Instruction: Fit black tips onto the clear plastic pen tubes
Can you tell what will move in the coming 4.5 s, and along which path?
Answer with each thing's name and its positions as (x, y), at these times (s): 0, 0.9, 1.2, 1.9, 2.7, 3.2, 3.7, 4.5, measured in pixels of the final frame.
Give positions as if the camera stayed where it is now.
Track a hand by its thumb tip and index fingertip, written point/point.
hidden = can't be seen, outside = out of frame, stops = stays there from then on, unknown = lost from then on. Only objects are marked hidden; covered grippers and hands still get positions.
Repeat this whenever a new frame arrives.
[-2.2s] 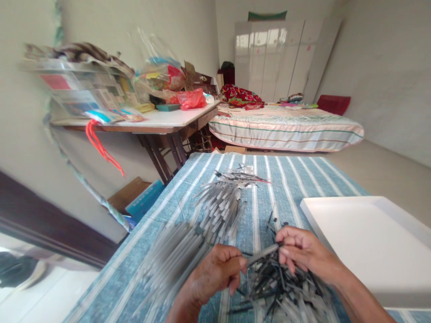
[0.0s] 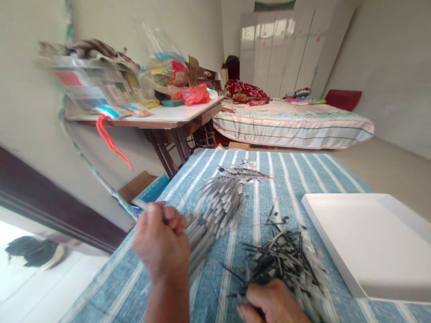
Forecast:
clear plastic pen tube: hidden hidden hidden (269, 242) (264, 244) (264, 244) (264, 243) (229, 240)
left hand: (214, 214)/(219, 220) (214, 214)/(215, 220) (248, 204)/(244, 201) (261, 250)/(264, 258) (256, 253)/(259, 261) (255, 252)/(258, 261) (254, 253)/(257, 263) (227, 245)/(225, 251)
right hand: (241, 295)/(259, 313) (291, 230)/(292, 232) (289, 227)/(291, 232) (278, 228)/(288, 248) (274, 239)/(281, 251) (272, 240)/(274, 242) (276, 236)/(280, 243) (299, 218)/(304, 229)

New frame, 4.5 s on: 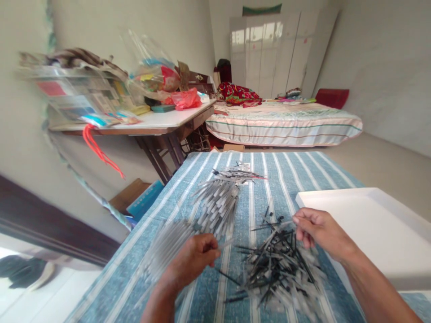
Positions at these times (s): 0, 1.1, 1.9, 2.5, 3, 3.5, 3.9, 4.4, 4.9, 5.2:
clear plastic pen tube: (224, 246) (178, 230) hidden hidden hidden hidden hidden hidden hidden hidden
clear plastic pen tube: hidden hidden hidden hidden hidden hidden hidden hidden (265, 228) (255, 234)
left hand: (221, 251)/(220, 258) (181, 230)/(177, 239) (171, 231)/(166, 234) (172, 232)/(170, 232) (234, 203)/(212, 189) (238, 210)/(225, 195) (239, 208)/(230, 196) (233, 198)/(229, 194) (245, 239)/(248, 242) (230, 234)/(232, 239)
right hand: (292, 219)/(298, 230) (273, 244)/(278, 250) (287, 241)/(289, 239) (284, 244)/(287, 246) (285, 243)/(287, 245) (285, 243)/(287, 245) (285, 247)/(286, 247) (286, 248)/(287, 246) (288, 213)/(287, 228) (278, 223)/(288, 245)

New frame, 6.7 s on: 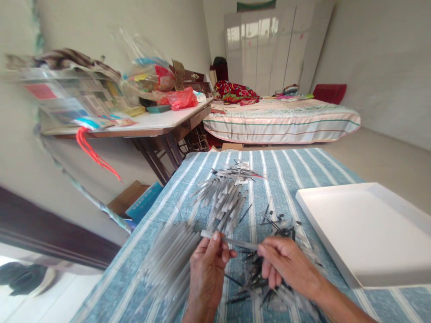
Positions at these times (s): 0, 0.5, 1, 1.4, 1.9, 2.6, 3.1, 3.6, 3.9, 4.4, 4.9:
clear plastic pen tube: (231, 241) (232, 241) (225, 241) (238, 248) (194, 247) (256, 261) (232, 249) (154, 225) hidden hidden hidden
left hand: (221, 233)/(224, 236) (221, 234)/(224, 236) (216, 232)/(218, 237) (227, 234)/(228, 237) (199, 226)/(204, 227) (239, 262)/(259, 248) (228, 242)/(235, 242) (162, 231)/(162, 230) (187, 256)/(186, 263) (216, 232)/(216, 236) (236, 222)/(237, 226)
right hand: (256, 248)/(259, 259) (256, 251)/(261, 253) (271, 242)/(277, 243) (265, 257)/(278, 276) (297, 246)/(308, 254) (276, 232)/(288, 251) (255, 269)/(264, 283) (261, 260)/(259, 261) (282, 227)/(281, 222) (282, 225)/(283, 227) (283, 220)/(283, 223)

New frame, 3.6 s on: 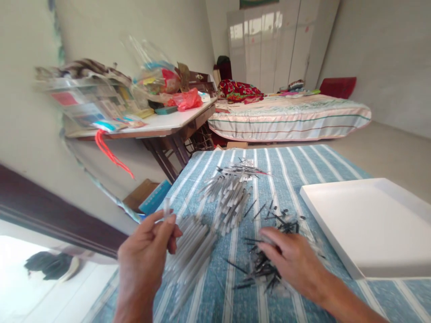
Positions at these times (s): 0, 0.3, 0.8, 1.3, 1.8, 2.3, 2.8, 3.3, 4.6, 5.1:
clear plastic pen tube: hidden hidden hidden hidden (260, 230) (258, 232) (258, 232) (257, 233) (245, 225) (246, 237)
left hand: (174, 220)/(174, 220) (196, 246)/(194, 252) (222, 224)/(222, 228) (240, 216)/(241, 219) (248, 235)/(246, 239) (240, 232)/(239, 243) (241, 233)/(239, 244) (242, 233)/(239, 244) (229, 230)/(227, 239) (245, 228)/(250, 234)
right hand: (264, 249)/(262, 251) (284, 220)/(284, 216) (285, 218)/(285, 221) (285, 213)/(285, 216) (281, 217)/(290, 235) (278, 224)/(280, 236) (275, 232)/(275, 229) (275, 229)/(279, 236) (288, 214)/(286, 212) (265, 259)/(272, 272)

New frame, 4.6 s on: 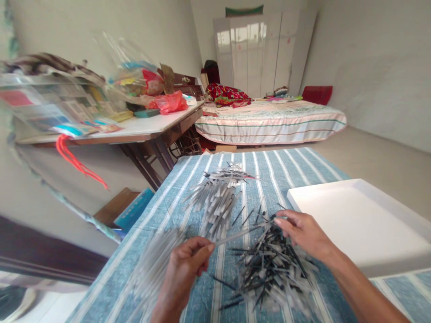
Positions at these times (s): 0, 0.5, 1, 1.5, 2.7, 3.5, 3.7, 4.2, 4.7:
clear plastic pen tube: (232, 237) (233, 252) (261, 280) hidden hidden hidden hidden hidden hidden
clear plastic pen tube: hidden hidden hidden hidden hidden (245, 248) (234, 247) (227, 246) (226, 244)
left hand: (215, 245)/(213, 255) (232, 242)/(238, 249) (265, 288)/(267, 312) (194, 292)/(194, 304) (227, 203)/(229, 203) (230, 246)/(230, 248) (226, 242)/(228, 239) (218, 240)/(220, 243) (216, 237)/(217, 243)
right hand: (277, 221)/(274, 219) (253, 275)/(261, 289) (257, 288)/(271, 299) (273, 240)/(281, 251) (272, 238)/(276, 244) (264, 234)/(276, 248) (258, 236)/(269, 254) (256, 244)/(263, 263) (254, 246)/(261, 262)

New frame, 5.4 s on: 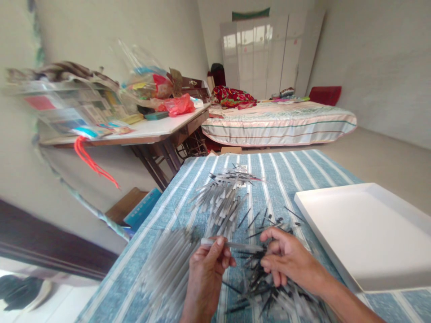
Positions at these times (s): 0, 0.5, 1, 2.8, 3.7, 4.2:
left hand: (225, 238)/(226, 244) (224, 237)/(226, 243) (220, 236)/(221, 241) (184, 282)/(188, 284) (230, 218)/(228, 222) unknown
right hand: (259, 256)/(262, 251) (262, 246)/(266, 257) (269, 241)/(274, 249) (285, 267)/(290, 278) (282, 236)/(280, 241) (284, 228)/(283, 235)

